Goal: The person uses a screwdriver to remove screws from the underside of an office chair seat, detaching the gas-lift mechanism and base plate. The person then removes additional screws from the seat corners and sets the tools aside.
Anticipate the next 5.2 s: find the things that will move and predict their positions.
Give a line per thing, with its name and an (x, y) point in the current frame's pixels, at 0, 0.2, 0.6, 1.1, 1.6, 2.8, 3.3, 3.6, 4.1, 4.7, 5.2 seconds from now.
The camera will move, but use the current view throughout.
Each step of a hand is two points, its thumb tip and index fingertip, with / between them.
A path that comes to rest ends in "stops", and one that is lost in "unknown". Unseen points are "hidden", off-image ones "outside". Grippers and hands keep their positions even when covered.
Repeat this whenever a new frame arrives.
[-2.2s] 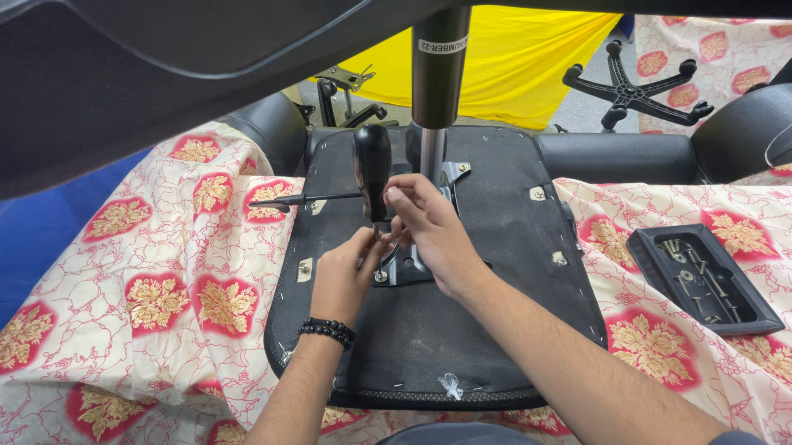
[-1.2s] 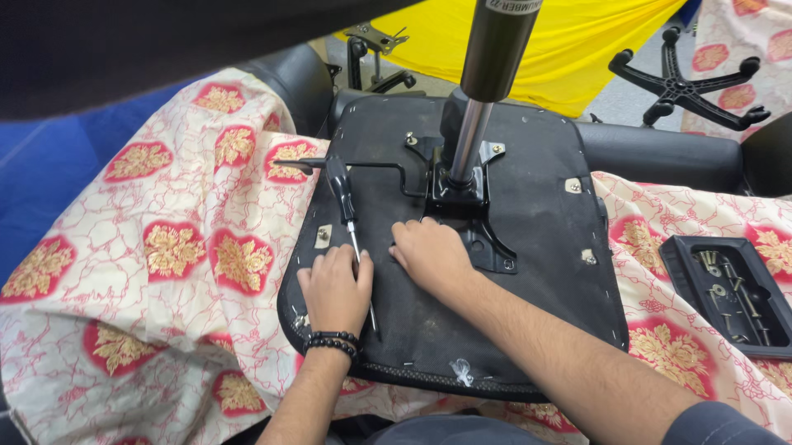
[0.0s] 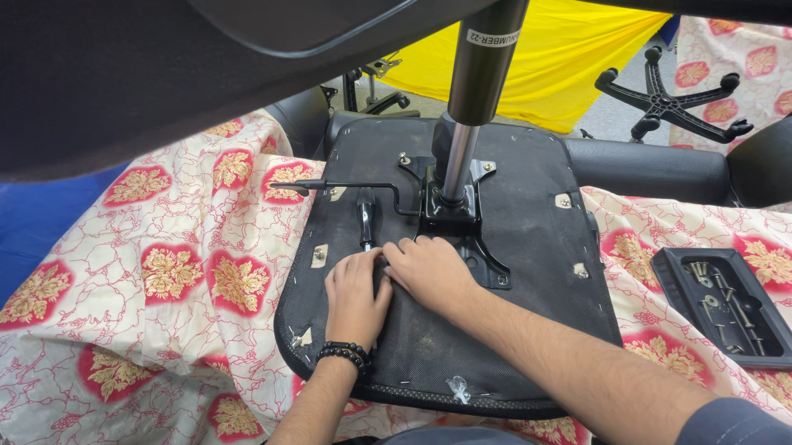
left hand: (386, 278)/(379, 252) (382, 280)/(380, 247) (382, 278)/(379, 248) (379, 281)/(381, 250) (378, 273)/(377, 248) (377, 275)/(379, 251) (376, 274)/(378, 251) (377, 279)/(378, 268) (377, 279)/(379, 266) (376, 278)/(378, 256) (377, 275)/(377, 256)

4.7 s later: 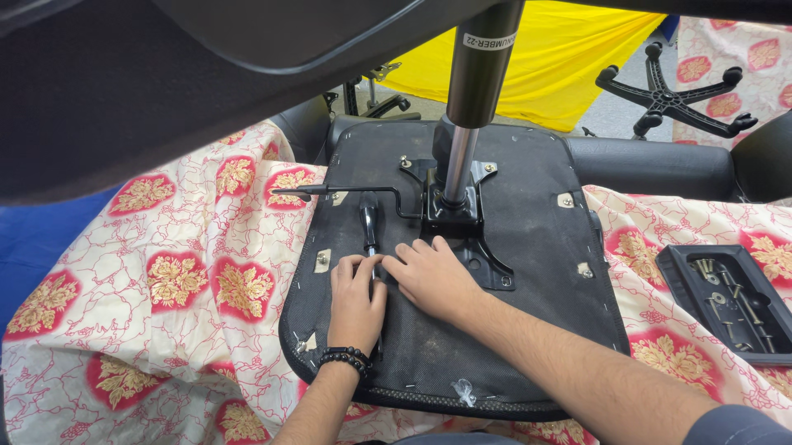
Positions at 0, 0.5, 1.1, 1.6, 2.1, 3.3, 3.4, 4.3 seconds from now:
black-handled screwdriver: (371, 251) (371, 251) (371, 251) (371, 251) (371, 251) (389, 264) (381, 265) (461, 289)
brass-colored screw: hidden hidden (420, 249) (439, 279) (570, 269) hidden hidden hidden
left hand: (379, 282)/(380, 260) (379, 279)/(379, 260) (397, 285)/(392, 269) (412, 273)/(408, 270) (563, 274)/(556, 258) (403, 277)/(387, 263) (388, 285)/(371, 272) (468, 298)/(453, 304)
right hand: (399, 281)/(397, 265) (400, 278)/(402, 267) (419, 253)/(418, 243) (449, 273)/(440, 269) (584, 263)/(570, 257) (603, 252)/(599, 249) (581, 251)/(581, 249) (458, 265)/(464, 279)

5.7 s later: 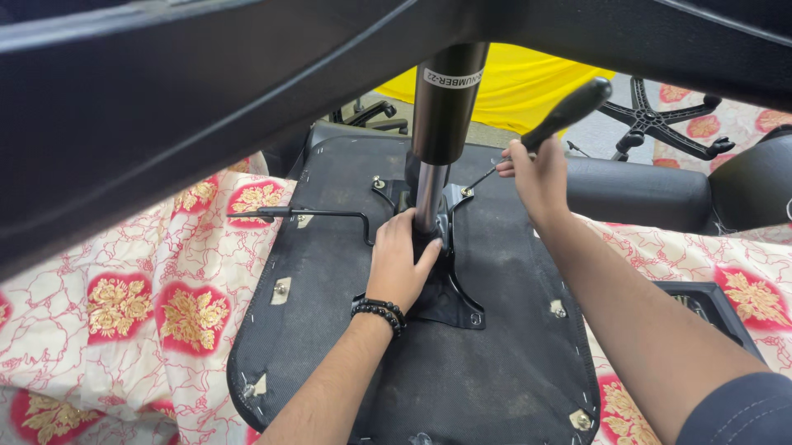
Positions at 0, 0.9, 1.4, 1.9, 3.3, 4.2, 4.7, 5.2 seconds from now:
black-handled screwdriver: (526, 145) (519, 130) (515, 123) (501, 122) (501, 126) (492, 119) (503, 123) (506, 124)
right hand: (516, 140)/(521, 135) (512, 113)/(526, 104) (505, 110)/(501, 112) (505, 111)/(492, 110) (511, 111)/(502, 108) (497, 108)/(494, 103) (510, 109)/(505, 107) (515, 112)/(509, 110)

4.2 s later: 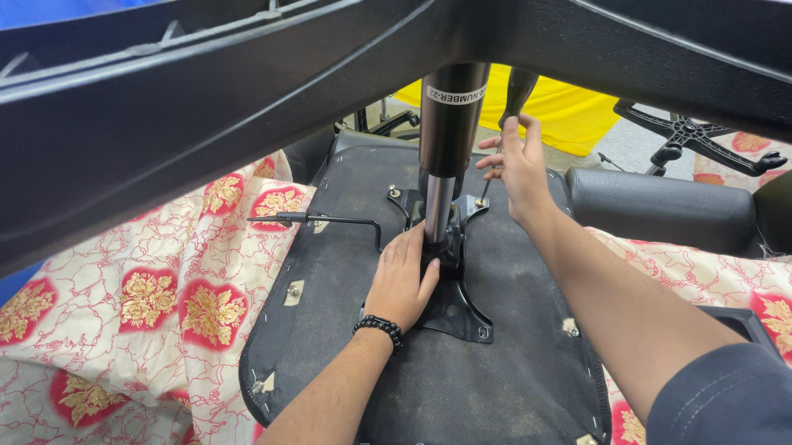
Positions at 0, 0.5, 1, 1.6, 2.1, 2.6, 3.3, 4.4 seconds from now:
black-handled screwdriver: (505, 133) (516, 138) (519, 139) (522, 142) (519, 138) stops
right hand: (511, 122)/(509, 117) (525, 123)/(521, 120) (530, 126)/(524, 124) (529, 130)/(534, 125) (522, 129)/(515, 127) (523, 121)/(521, 114) (526, 121)/(535, 108) (527, 119)/(529, 115)

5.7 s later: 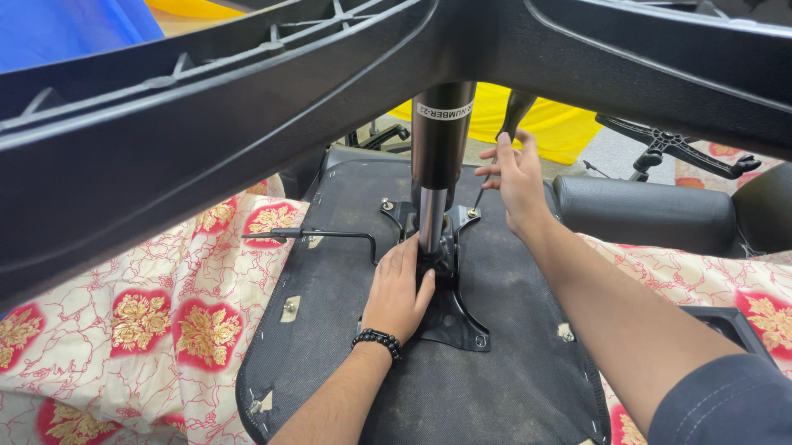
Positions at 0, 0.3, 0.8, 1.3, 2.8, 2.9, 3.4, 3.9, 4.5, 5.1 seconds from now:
black-handled screwdriver: (502, 145) (498, 148) (502, 146) (504, 146) (498, 149) (498, 148) (502, 148) (526, 156) (517, 252) (508, 245)
right hand: (507, 138)/(508, 130) (514, 135)/(507, 127) (518, 134)/(506, 130) (516, 133)/(505, 132) (509, 131)/(509, 128) (513, 131)/(503, 127) (521, 132)/(510, 122) (553, 128)/(536, 133) (501, 229)/(522, 232) (474, 216)/(472, 206)

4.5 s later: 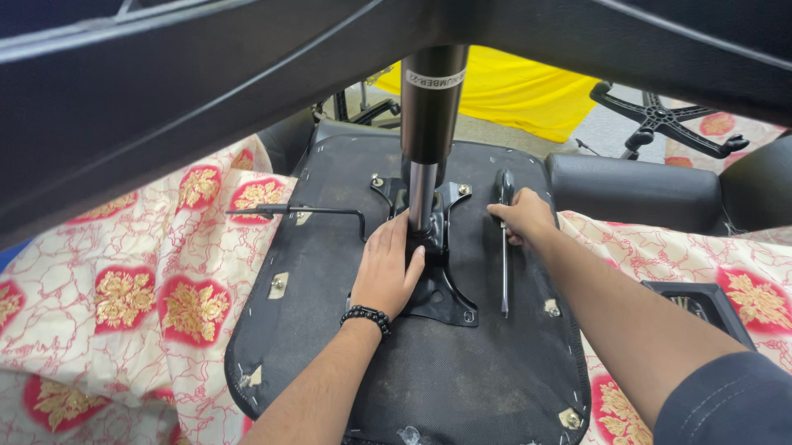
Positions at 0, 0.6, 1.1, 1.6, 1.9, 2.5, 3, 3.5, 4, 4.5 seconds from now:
right hand: (491, 208)/(512, 211) (464, 195)/(463, 186) (466, 190)/(469, 185) (468, 185)/(479, 181) (471, 186)/(475, 177) (470, 191)/(479, 180) (467, 185)/(485, 183) (472, 187)/(467, 178) (469, 187)/(475, 180) (465, 182)/(483, 180)

